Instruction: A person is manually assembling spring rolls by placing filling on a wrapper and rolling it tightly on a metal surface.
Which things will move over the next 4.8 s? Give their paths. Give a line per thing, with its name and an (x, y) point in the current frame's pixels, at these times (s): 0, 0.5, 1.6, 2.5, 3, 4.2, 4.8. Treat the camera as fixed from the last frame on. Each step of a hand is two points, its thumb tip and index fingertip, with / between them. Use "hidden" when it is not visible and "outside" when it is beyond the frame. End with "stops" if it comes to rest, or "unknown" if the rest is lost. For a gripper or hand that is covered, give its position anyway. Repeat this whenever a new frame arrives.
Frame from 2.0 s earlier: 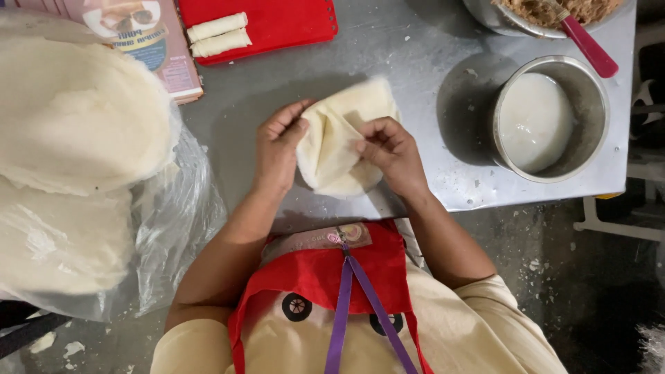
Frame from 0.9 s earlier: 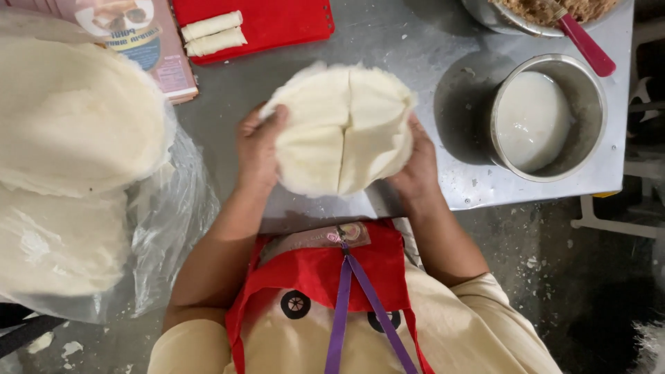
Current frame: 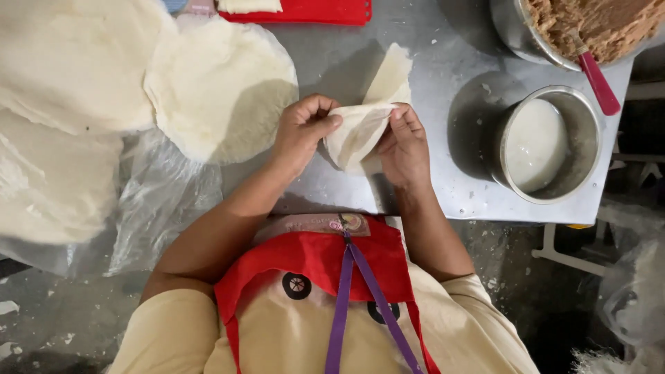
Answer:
thin spring roll wrapper: (364, 130) (384, 124) (394, 107) (398, 83) (397, 92) (388, 101) (362, 120)
thin spring roll wrapper: hidden hidden (273, 120) (141, 62) stops
left hand: (343, 119)/(341, 111) (328, 95)/(329, 100) (321, 166)/(327, 140) (385, 159)/(372, 75) (363, 154)/(376, 132) (351, 134)/(344, 140) (317, 78)/(320, 81)
right hand: (397, 108)/(391, 118) (416, 115)/(409, 115) (359, 157)/(368, 127) (411, 88)/(408, 74) (407, 152)/(408, 143) (384, 157)/(386, 154) (396, 130)/(392, 121)

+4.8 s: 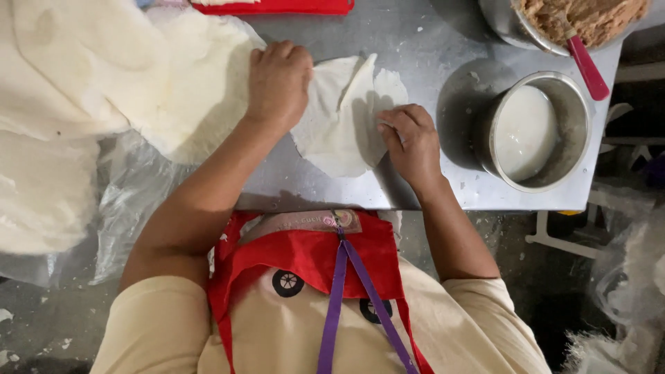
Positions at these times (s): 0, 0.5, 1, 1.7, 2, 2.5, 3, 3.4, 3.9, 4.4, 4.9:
fork with red handle: (578, 48) (578, 48) (656, 45) (448, 124) (378, 158) (378, 157) (358, 151) (366, 141) (393, 123) (439, 99) (491, 72)
thin spring roll wrapper: (348, 114) (344, 108) (346, 103) (344, 108) (345, 107) (343, 107) (344, 108) (344, 110) (349, 108) (349, 101) (345, 94)
left hand: (300, 71)/(304, 74) (327, 173)/(330, 163) (326, 156)/(328, 160) (324, 161)/(329, 161) (320, 162)/(319, 169) (319, 161)/(315, 168) (315, 163)/(314, 168) (317, 162)/(319, 165) (326, 152)/(323, 160) (343, 142)/(343, 136) (342, 129)/(343, 129)
right hand: (383, 123)/(379, 114) (561, 65)/(568, 46) (658, 66)/outside (464, 137)/(456, 128) (396, 166)/(383, 155) (411, 167)/(397, 157) (379, 160)/(366, 150) (393, 148)/(381, 139) (423, 134)/(412, 119) unknown

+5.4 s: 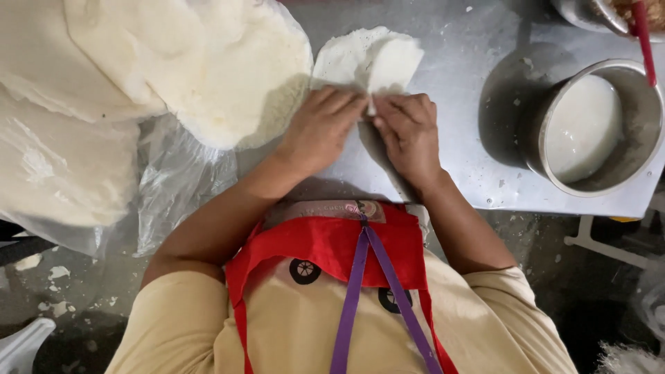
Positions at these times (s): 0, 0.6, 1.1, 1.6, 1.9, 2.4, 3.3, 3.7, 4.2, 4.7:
thin spring roll wrapper: (369, 71) (375, 78) (377, 78) (368, 78) (367, 77) (372, 66) (380, 61) (377, 63) (395, 38) (372, 18)
left hand: (357, 118)/(365, 103) (359, 121)/(371, 112) (372, 134)/(370, 77) (373, 138)/(373, 85) (367, 140)/(376, 88) (369, 103)/(371, 95) (366, 76)/(368, 72) (356, 46)/(361, 49) (374, 49)/(388, 27) outside
right hand: (376, 116)/(378, 100) (429, 125)/(444, 104) (510, 136)/(549, 107) (373, 70)/(379, 25) (370, 69)/(376, 28) (382, 92)/(385, 83) (378, 79)/(383, 74) (397, 47)/(395, 54) (420, 7)/(409, 8) (384, 32)/(385, 7)

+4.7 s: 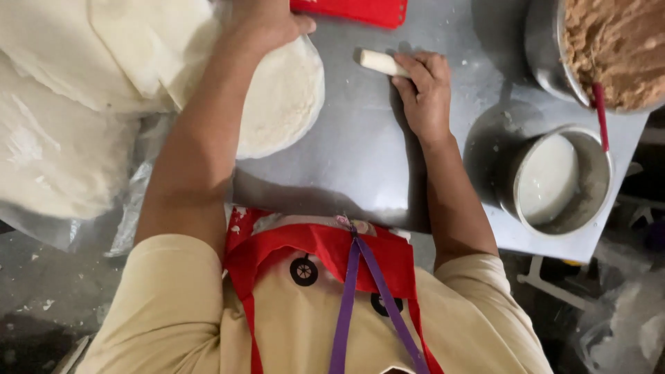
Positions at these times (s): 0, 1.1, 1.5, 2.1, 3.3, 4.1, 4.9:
thin spring roll wrapper: (383, 63) (292, 2) stops
thin spring roll wrapper: (156, 44) (94, 49) (166, 43) (377, 122) (379, 127) (367, 137) (431, 128)
left hand: (317, 23)/outside (185, 54)/(145, 15) (160, 35)/(158, 22) (320, 68)/(345, 78) (362, 118)/(357, 98) (335, 126)/(343, 126) (270, 72)/(270, 75)
right hand: (391, 76)/(395, 56) (359, 29)/(346, 6) (370, 99)/(357, 85) (420, 95)/(422, 88) (380, 121)/(373, 129) (410, 118)/(409, 117) (501, 119)/(495, 141)

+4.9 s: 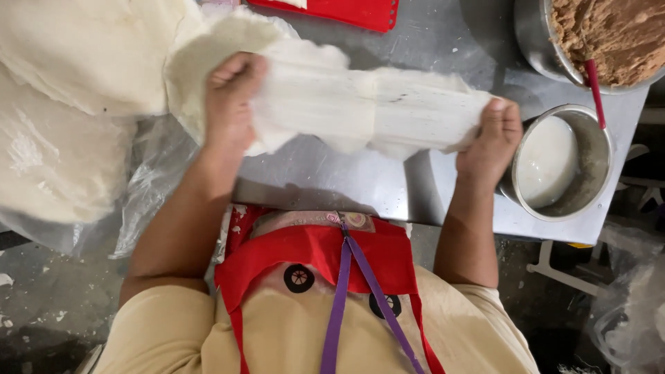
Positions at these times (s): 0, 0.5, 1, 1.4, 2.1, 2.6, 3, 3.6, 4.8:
fork with red handle: (592, 71) (592, 71) (592, 71) (593, 68) (600, 74) (607, 87) (400, 137) (415, 145) hidden
thin spring roll wrapper: (426, 112) (411, 109) (387, 98) (387, 97) (392, 96) (386, 98) (389, 95) (385, 93) (397, 83)
thin creased spring roll wrapper: (303, 96) (186, 38) (220, 63) stops
left hand: (262, 64)/(262, 67) (211, 30)/outside (351, 154)/(343, 155) (361, 145)/(358, 99) (363, 144)/(362, 110) (354, 144)/(356, 144) (352, 131)/(347, 138) (347, 137)/(343, 144) (354, 85)/(368, 85)
right hand: (497, 100)/(491, 122) (464, 93)/(458, 83) (490, 140)/(496, 121) (589, 84)/(608, 55) (602, 90)/(608, 62) (611, 101)/(618, 73) (421, 154)/(410, 136) (441, 155)/(424, 144) (575, 83)/(623, 50)

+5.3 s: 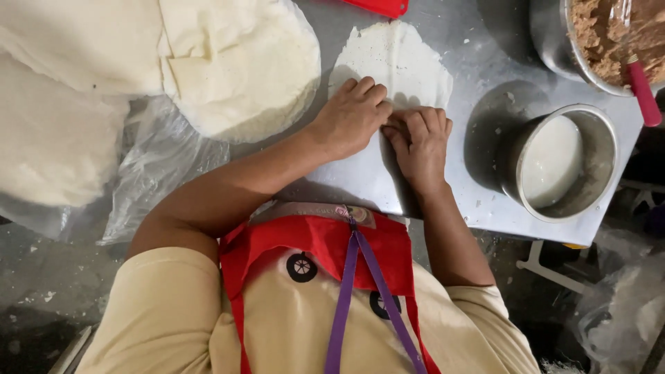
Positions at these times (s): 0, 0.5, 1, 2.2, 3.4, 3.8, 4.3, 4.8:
thin spring roll wrapper: (393, 75) (385, 99) (386, 98) (381, 93) (385, 87) (387, 80) (389, 80) (388, 85)
left hand: (381, 114)/(374, 118) (346, 116)/(343, 122) (380, 128)/(382, 130) (355, 129)/(376, 119) (372, 113)/(375, 106) (378, 91)/(377, 94) (376, 89)/(374, 84) (365, 97)/(371, 97)
right hand: (388, 127)/(394, 118) (394, 140)/(396, 137) (392, 150)/(399, 143) (490, 173)/(526, 163) (379, 122)/(386, 106) (387, 99)/(393, 94) (378, 95)/(387, 83) (392, 94)/(393, 97)

